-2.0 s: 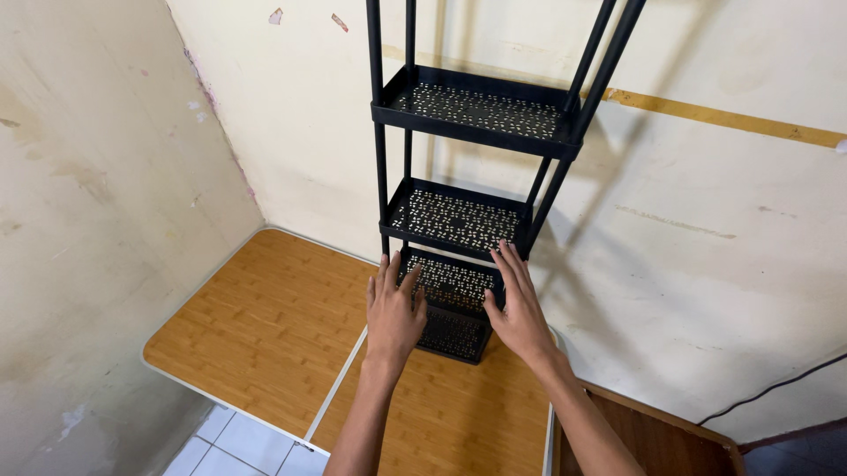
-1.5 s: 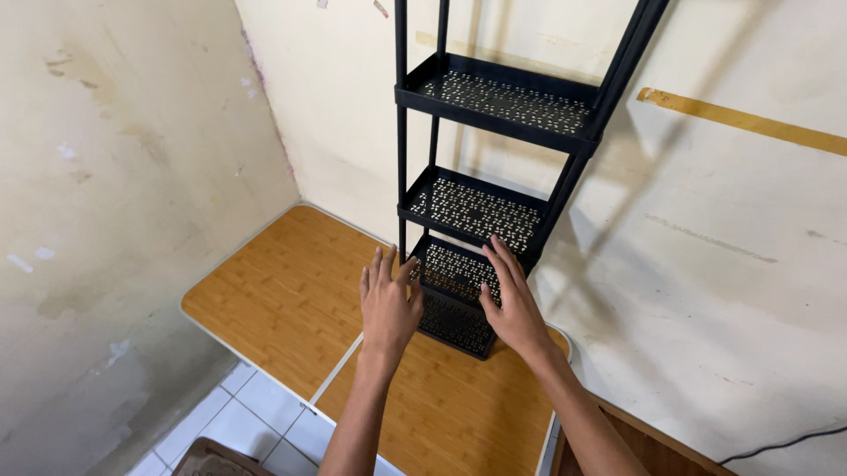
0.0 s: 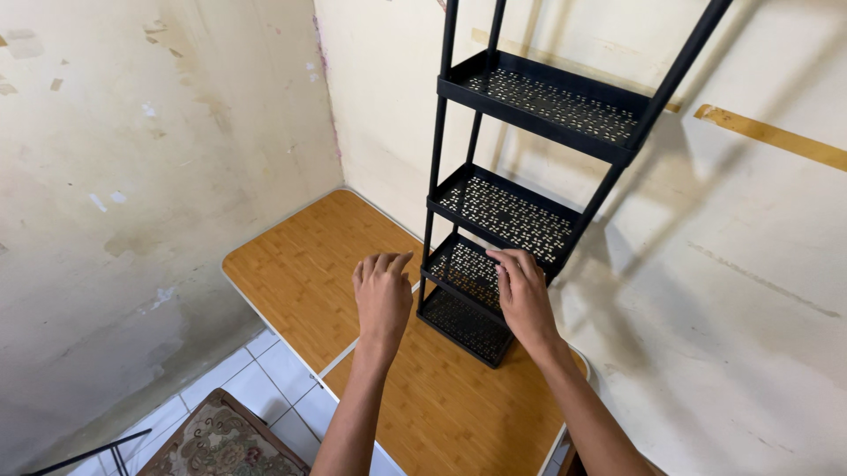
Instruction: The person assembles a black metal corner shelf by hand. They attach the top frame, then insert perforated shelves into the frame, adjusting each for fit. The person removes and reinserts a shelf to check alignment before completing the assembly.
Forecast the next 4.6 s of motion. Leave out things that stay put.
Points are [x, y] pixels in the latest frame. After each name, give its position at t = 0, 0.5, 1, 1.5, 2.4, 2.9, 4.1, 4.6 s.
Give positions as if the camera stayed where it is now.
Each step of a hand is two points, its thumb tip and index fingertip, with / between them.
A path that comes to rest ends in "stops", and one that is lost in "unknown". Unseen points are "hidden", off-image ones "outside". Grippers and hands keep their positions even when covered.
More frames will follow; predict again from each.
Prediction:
black tiered shelf rack: [503, 214] [503, 214] [503, 214] [497, 173] [482, 167] [456, 178] [434, 167] [428, 159]
left hand: [401, 277]/[408, 255] [466, 266]/[476, 252] [483, 243]/[495, 230] [439, 130]/[423, 91] [423, 94]/[421, 59] [392, 112]/[386, 67] [372, 113]/[359, 61] [368, 100]/[357, 61]
right hand: [497, 269]/[490, 252] [559, 269]/[555, 246] [573, 246]/[606, 206] [597, 161]/[636, 140] [597, 146]/[635, 125] [574, 148]/[610, 127] [540, 135]/[572, 111] [539, 140]/[570, 115]

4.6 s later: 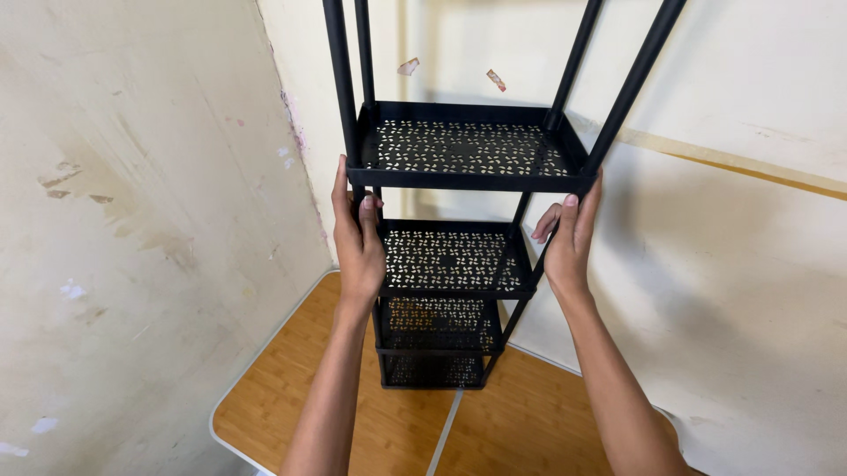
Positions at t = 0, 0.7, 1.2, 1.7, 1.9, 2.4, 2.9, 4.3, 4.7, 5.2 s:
black tiered shelf rack: [450, 242] [452, 254] [455, 201] [461, 178] stops
left hand: [367, 197]/[342, 155] [362, 201]/[343, 164] [356, 75]/[331, 46] outside outside outside outside outside outside outside
right hand: [574, 195]/[597, 160] [579, 182]/[635, 130] [459, 8]/outside outside outside outside outside outside outside outside

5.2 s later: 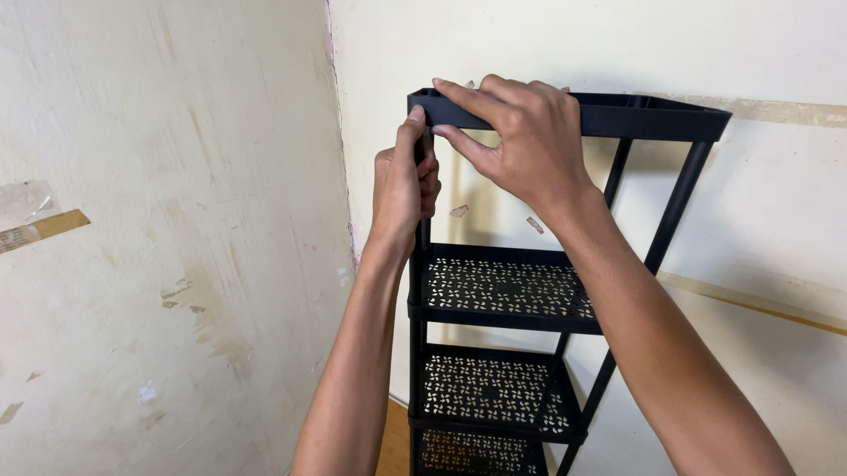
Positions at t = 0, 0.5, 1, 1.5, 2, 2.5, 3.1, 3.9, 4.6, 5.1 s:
black tiered shelf rack: [506, 294] [513, 292] [520, 298] [543, 306] [541, 307] [566, 329] [528, 318] [557, 335] [546, 339] [542, 344]
left hand: [410, 109]/[407, 171] [404, 126]/[430, 170] [429, 156]/[424, 94] [418, 208]/[467, 108] [421, 253]/[415, 184] [527, 178]/[553, 120] [553, 162]/[585, 103] [643, 223]/[634, 116] [535, 191]/[505, 115] [517, 179]/[479, 123]
right hand: [439, 131]/[442, 90] [533, 135]/[543, 106] [646, 150]/[654, 111] [683, 163]/[686, 115] [654, 166]/[684, 116] [640, 167]/[676, 104] [630, 164]/[688, 95] [658, 181]/[723, 118] [618, 193]/[698, 124] [606, 169]/[626, 131]

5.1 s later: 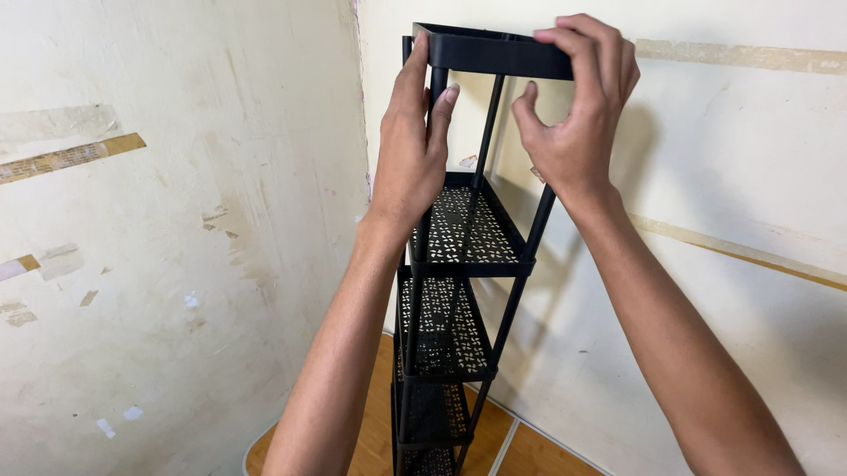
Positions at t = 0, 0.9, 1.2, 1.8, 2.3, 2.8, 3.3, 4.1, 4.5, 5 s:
black tiered shelf rack: [466, 249] [438, 240] [438, 239] [444, 241] [444, 241] [442, 242] [444, 243] [461, 244] [479, 237] [473, 230]
left hand: [448, 93]/[419, 40] [385, 69]/[411, 103] [383, 68]/[404, 112] [399, 66]/[413, 120] [402, 59]/[431, 100] [407, 55]/[419, 120] [410, 53]/[406, 120] [442, 82]/[421, 31] [470, 85]/[484, 30] [420, 92]/[398, 34]
right hand: [537, 91]/[544, 48] [436, 83]/[464, 53] [435, 82]/[459, 53] [449, 87]/[478, 55] [454, 84]/[477, 52] [459, 78]/[480, 47] [461, 81]/[484, 54] [489, 71]/[511, 63] [479, 107]/[506, 42] [537, 107]/[554, 50]

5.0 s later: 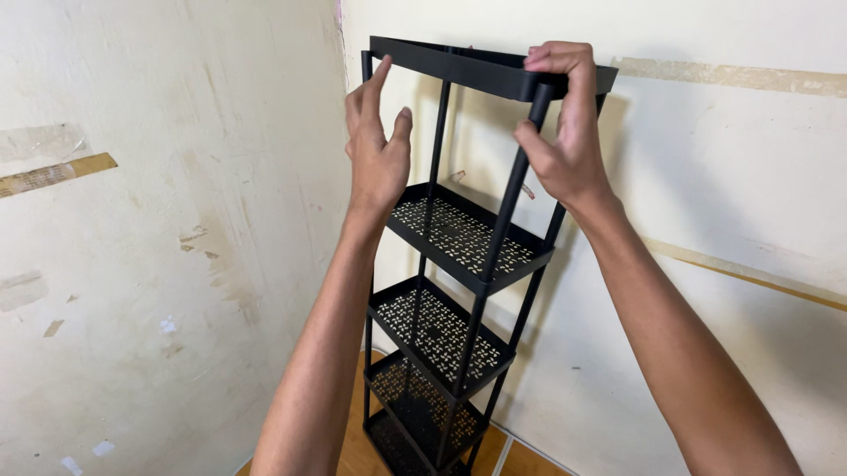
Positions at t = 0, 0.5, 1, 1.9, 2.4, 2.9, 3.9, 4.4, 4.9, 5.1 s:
black tiered shelf rack: [461, 249] [453, 254] [463, 254] [469, 244] [466, 246] [467, 246] [460, 256] [461, 293] [450, 300] [447, 302]
left hand: [407, 113]/[385, 58] [352, 88]/[333, 7] [363, 97]/[353, 44] [375, 79]/[382, 62] [390, 82]/[379, 55] [398, 86]/[375, 49] [503, 203]/[488, 170] [505, 253]/[497, 264] [446, 259]/[437, 270] [431, 255]/[430, 258]
right hand: [521, 128]/[536, 75] [591, 133]/[592, 81] [619, 81]/[607, 67] [624, 90]/[630, 70] [606, 109]/[628, 72] [605, 130]/[643, 68] [599, 165]/[610, 115] [576, 233]/[567, 212] [550, 224]/[533, 220] [535, 235]/[519, 239]

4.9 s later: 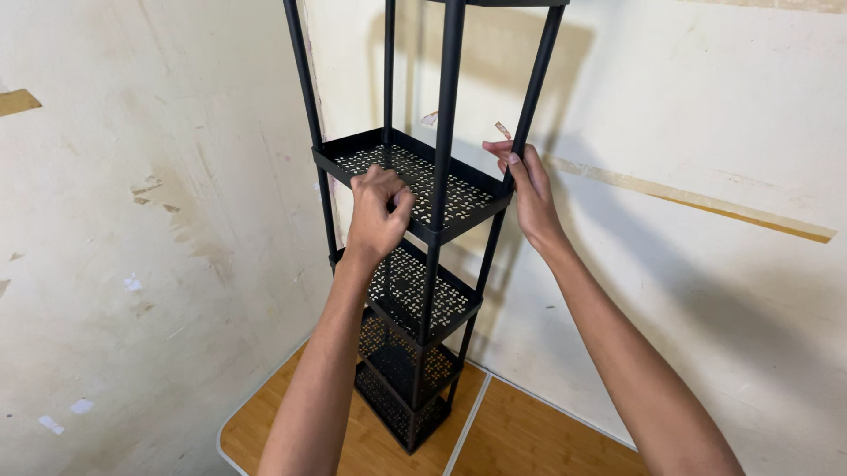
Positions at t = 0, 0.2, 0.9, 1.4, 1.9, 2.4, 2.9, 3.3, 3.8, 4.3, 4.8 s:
black tiered shelf rack: [413, 238] [409, 240] [402, 236] [400, 231] [373, 228] [347, 228] [333, 220] [326, 215] [350, 216] stops
left hand: [407, 195]/[398, 208] [390, 192]/[389, 195] [360, 179]/[371, 169] [376, 195]/[365, 176] [316, 184]/[319, 160] [264, 189]/[271, 153] [252, 154]/[224, 110] [283, 17]/outside outside outside/[283, 9] outside/[286, 31]
right hand: [514, 155]/[496, 152] [497, 166]/[482, 172] [440, 225]/[464, 178] [420, 218]/[452, 182] [442, 189]/[419, 183] [404, 72]/[432, 19] [342, 8]/outside [342, 19]/outside [321, 10]/outside outside [310, 1]/outside

